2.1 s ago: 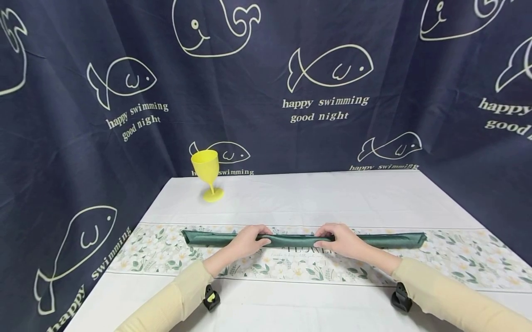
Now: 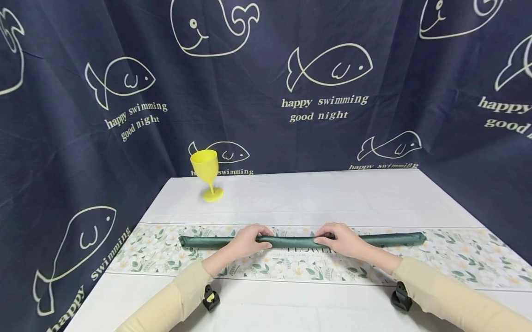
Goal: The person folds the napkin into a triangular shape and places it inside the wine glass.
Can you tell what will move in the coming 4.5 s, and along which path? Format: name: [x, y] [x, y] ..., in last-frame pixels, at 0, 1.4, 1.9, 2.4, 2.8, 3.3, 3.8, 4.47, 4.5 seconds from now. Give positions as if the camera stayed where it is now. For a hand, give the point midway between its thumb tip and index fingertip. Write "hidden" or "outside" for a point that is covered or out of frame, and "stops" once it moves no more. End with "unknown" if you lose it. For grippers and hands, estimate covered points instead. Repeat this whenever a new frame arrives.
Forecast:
right hand: [320, 241] [319, 242] [320, 241] [312, 242] [305, 245] [307, 250] [307, 250] [304, 248] [304, 247]

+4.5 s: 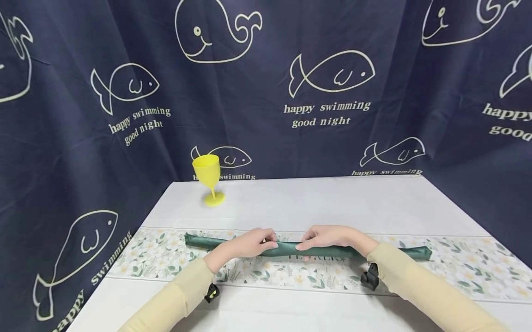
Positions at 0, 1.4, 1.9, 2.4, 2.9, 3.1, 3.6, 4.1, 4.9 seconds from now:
dark green satin napkin: [294, 249] [299, 197] [301, 194] [306, 188] [307, 186] [306, 186] stops
left hand: [281, 247] [284, 194] [286, 188] [292, 187] [289, 187] [287, 187] [290, 183] stops
right hand: [305, 254] [305, 199] [302, 195] [306, 182] [307, 175] [306, 173] [305, 170] [304, 167] [301, 164]

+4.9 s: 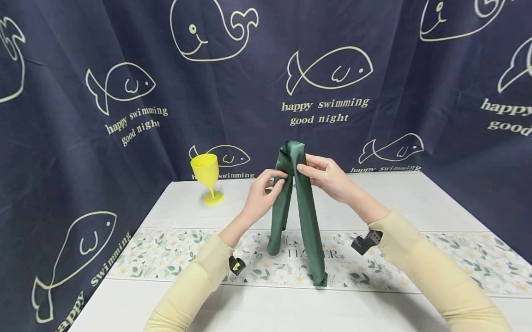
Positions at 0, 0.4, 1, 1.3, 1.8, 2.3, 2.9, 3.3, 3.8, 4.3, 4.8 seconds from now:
dark green satin napkin: [303, 188] [300, 188] [297, 189] [297, 189] [296, 187] [295, 187] stops
left hand: [291, 180] [290, 178] [293, 182] [293, 185] [296, 184] [303, 188] [302, 187] stops
right hand: [299, 163] [299, 165] [298, 157] [296, 156] [297, 147] [297, 146] [296, 146] [295, 145] [294, 146] [295, 145] [294, 150]

